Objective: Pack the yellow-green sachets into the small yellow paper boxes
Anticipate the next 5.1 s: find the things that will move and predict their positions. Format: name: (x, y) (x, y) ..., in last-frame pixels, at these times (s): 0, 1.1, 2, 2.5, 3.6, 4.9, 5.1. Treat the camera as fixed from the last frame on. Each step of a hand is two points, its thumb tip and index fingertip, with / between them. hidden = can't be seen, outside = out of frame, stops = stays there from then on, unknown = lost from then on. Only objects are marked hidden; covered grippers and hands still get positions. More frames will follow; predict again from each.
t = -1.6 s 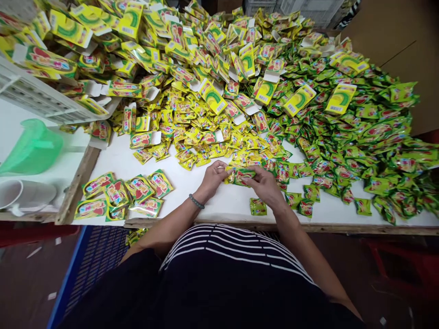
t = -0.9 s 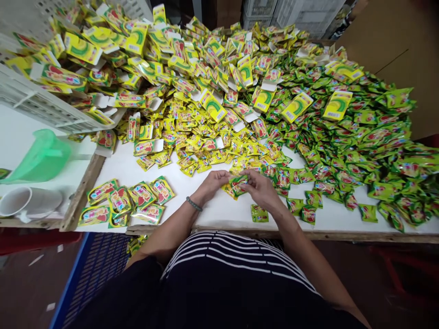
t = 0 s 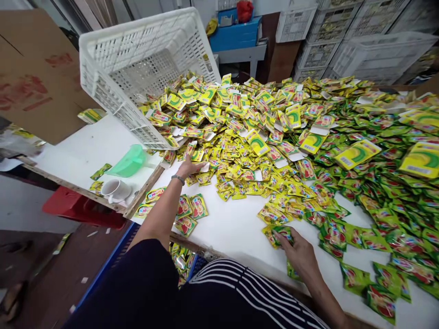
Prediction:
small yellow paper box: (198, 167) hidden (265, 219) stops
green sachet: (283, 235) (293, 210) (290, 211) (285, 211) hidden (284, 209) (282, 207)
yellow sachet: (271, 235) (282, 212) (279, 209) (274, 209) hidden hidden hidden
right hand: (275, 231)/(279, 234) (287, 206)/(291, 211) (282, 210)/(296, 220) (279, 213)/(284, 213) unknown

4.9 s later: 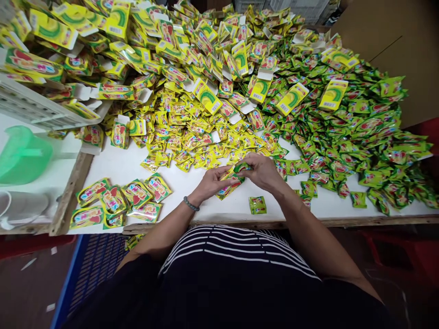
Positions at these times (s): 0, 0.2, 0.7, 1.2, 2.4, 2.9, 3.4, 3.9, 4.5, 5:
left hand: (238, 181)/(241, 170) (237, 181)/(239, 170) (238, 183)/(240, 172) (237, 182)/(238, 171) (237, 180)/(237, 172) (239, 183)/(238, 177) (238, 179)/(236, 174) (234, 172)/(227, 164) (235, 176)/(223, 167) (237, 178)/(232, 164)
right hand: (234, 170)/(236, 170) (236, 171)/(236, 166) (237, 174)/(240, 171) (239, 175)/(243, 166) (237, 170)/(238, 164) (236, 173)/(240, 161) (233, 172)/(233, 162) (234, 176)/(233, 172) stops

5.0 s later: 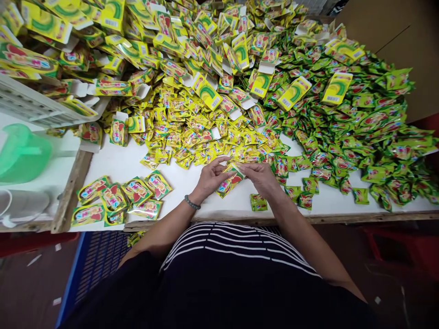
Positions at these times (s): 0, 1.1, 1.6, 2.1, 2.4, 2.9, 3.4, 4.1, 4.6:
small yellow paper box: (230, 180) (163, 188) stops
small yellow paper box: (207, 92) (207, 92) (207, 92) (207, 92) (207, 92) (202, 83) (237, 151) (233, 179) (235, 182)
green sachet: (259, 202) (257, 196) (265, 186) (252, 172) (258, 169) (251, 179) (249, 174) (244, 165) (246, 168)
yellow sachet: hidden (234, 171) (241, 174) (239, 170) (243, 170) (241, 180) (239, 175) (236, 166) (238, 170)
left hand: (236, 174)/(231, 160) (228, 168)/(219, 165) (243, 173)/(237, 168) (250, 172)/(235, 168) (243, 158)/(237, 152) (215, 91)/(203, 93) (244, 157)/(236, 152) (246, 178)/(237, 174) (247, 182)/(241, 176)
right hand: (238, 168)/(236, 168) (252, 196)/(253, 190) (260, 181)/(262, 178) (247, 168)/(249, 167) (251, 170)/(259, 166) (249, 180)/(249, 175) unknown

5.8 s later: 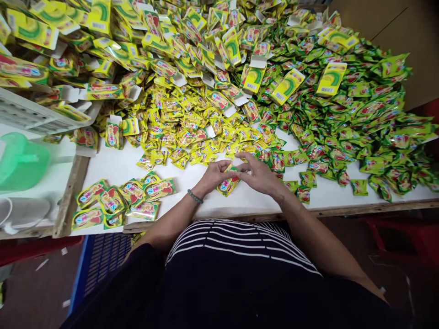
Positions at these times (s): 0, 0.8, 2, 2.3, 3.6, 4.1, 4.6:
small yellow paper box: (228, 181) (232, 176) (231, 179) (232, 178) (169, 176) stops
green sachet: hidden hidden hidden hidden (267, 172) (264, 165) (250, 165)
left hand: (241, 176)/(236, 169) (241, 174)/(236, 163) (237, 171)/(238, 163) (236, 168)/(237, 159) (243, 166)/(238, 163) (241, 167)/(230, 163) (249, 161)/(235, 161)
right hand: (237, 173)/(236, 163) (241, 166)/(240, 164) (243, 170)/(240, 167) (240, 173)/(237, 169) (264, 169)/(267, 169) (260, 159)/(265, 162) (248, 163)/(245, 164)

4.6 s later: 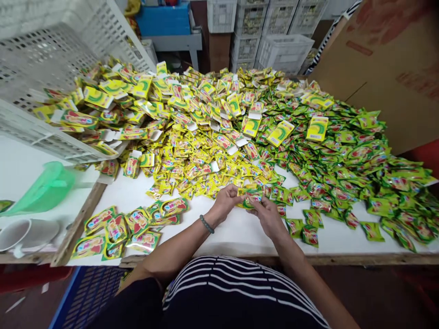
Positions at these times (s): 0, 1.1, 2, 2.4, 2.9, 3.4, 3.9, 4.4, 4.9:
small yellow paper box: (226, 143) (240, 174) (245, 203) (239, 214) (241, 214) (237, 201) (233, 206) (237, 210) (235, 213)
yellow sachet: (242, 198) (251, 200) (252, 193) (248, 199) hidden hidden hidden hidden hidden
left hand: (251, 197)/(239, 196) (236, 184)/(234, 171) (252, 213)/(245, 196) (248, 212)/(246, 203) (250, 214)/(247, 205) (242, 199)/(238, 187) (241, 200)/(231, 189) (245, 207)/(236, 193) (242, 201)/(238, 194)
right hand: (251, 198)/(249, 198) (259, 198)/(260, 202) (253, 194)/(259, 193) (250, 198)/(255, 200) (247, 201)/(242, 211) (243, 200)/(247, 190) (242, 200)/(240, 193) (246, 196)/(245, 196) (246, 205)/(242, 200)

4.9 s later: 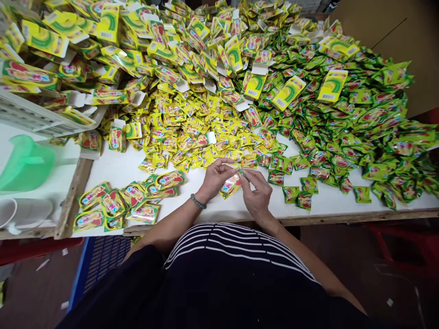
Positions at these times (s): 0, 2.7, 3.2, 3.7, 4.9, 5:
yellow sachet: hidden hidden (207, 164) (206, 187) (205, 189) (202, 189)
yellow sachet: hidden hidden hidden (206, 162) (196, 175) (194, 175)
left hand: (238, 172)/(233, 164) (162, 180)/(158, 181) (213, 154)/(207, 149) (209, 168)/(206, 162) (207, 188)/(203, 188) (204, 190)/(199, 189)
right hand: (242, 175)/(238, 170) (238, 184)/(232, 182) (239, 178)/(234, 181) (249, 177)/(242, 176) unknown

